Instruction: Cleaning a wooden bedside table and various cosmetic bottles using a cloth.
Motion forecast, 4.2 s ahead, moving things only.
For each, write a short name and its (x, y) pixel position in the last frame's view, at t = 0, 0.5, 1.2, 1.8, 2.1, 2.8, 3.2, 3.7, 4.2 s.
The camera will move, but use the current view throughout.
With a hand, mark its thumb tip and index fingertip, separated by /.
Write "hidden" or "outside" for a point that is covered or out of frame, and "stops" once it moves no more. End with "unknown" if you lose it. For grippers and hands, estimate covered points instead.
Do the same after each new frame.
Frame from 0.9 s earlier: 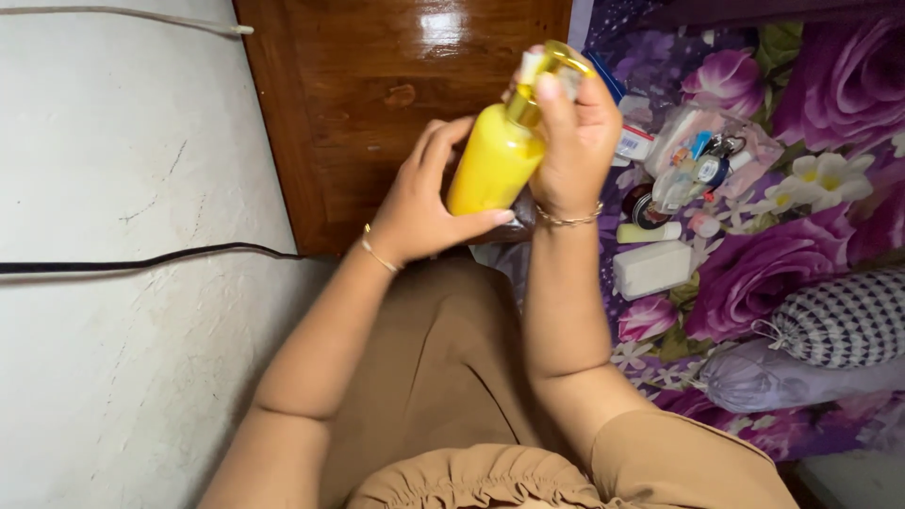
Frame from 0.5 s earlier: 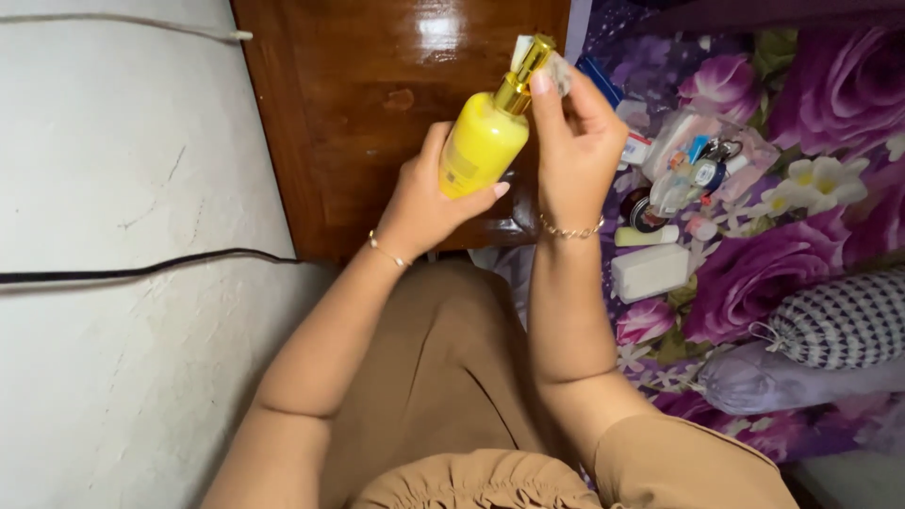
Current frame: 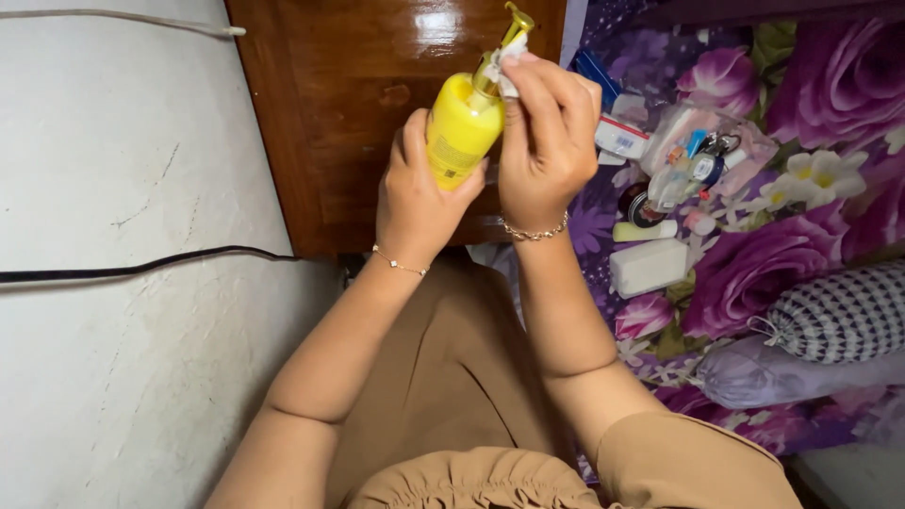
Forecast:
yellow bottle with gold pump: (465, 123) (463, 137) (494, 160) (508, 202) (490, 152) (471, 102) (482, 119) (449, 145) (480, 148)
small white wiping cloth: (506, 68) (497, 99) (553, 130) (527, 165) (510, 96) (426, 118) (459, 143) (497, 170) (531, 103)
left hand: (481, 162)/(427, 106) (477, 171)/(427, 118) (510, 210)/(473, 144) (501, 252)/(495, 194) (508, 203)/(476, 147) (437, 137)/(425, 106) (496, 174)/(439, 100) (413, 153)/(467, 125) (447, 140)/(474, 111)
right hand: (508, 83)/(512, 63) (501, 124)/(496, 111) (565, 121)/(563, 105) (538, 151)/(524, 157) (537, 119)/(527, 110) (436, 147)/(436, 122) (516, 133)/(511, 126) (502, 182)/(502, 180) (533, 132)/(539, 123)

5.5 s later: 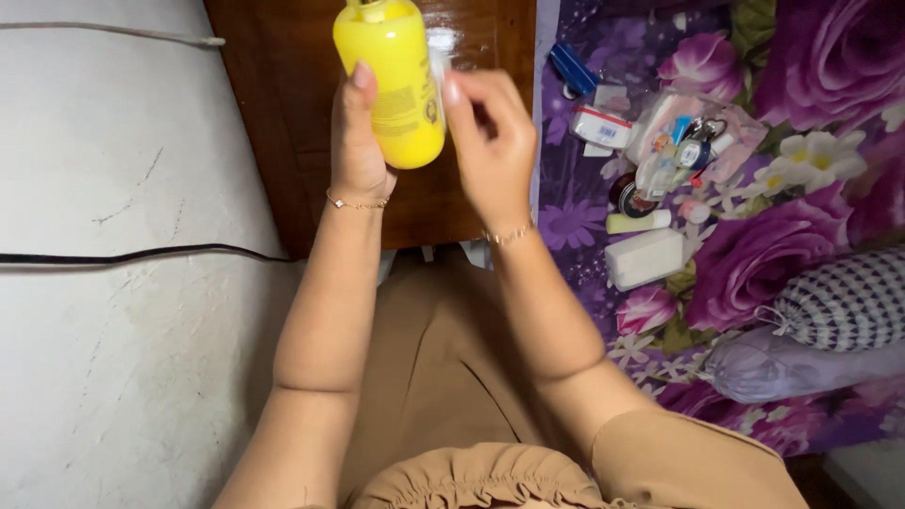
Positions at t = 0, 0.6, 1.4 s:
yellow bottle with gold pump: (392, 73) (422, 75) (405, 101)
small white wiping cloth: (440, 59) (438, 12) (449, 74)
left hand: (365, 70)/(405, 48) (411, 79)/(395, 26) (420, 130)/(397, 39)
right hand: (450, 90)/(450, 79) (450, 18)/(454, 9) (463, 85)/(464, 79)

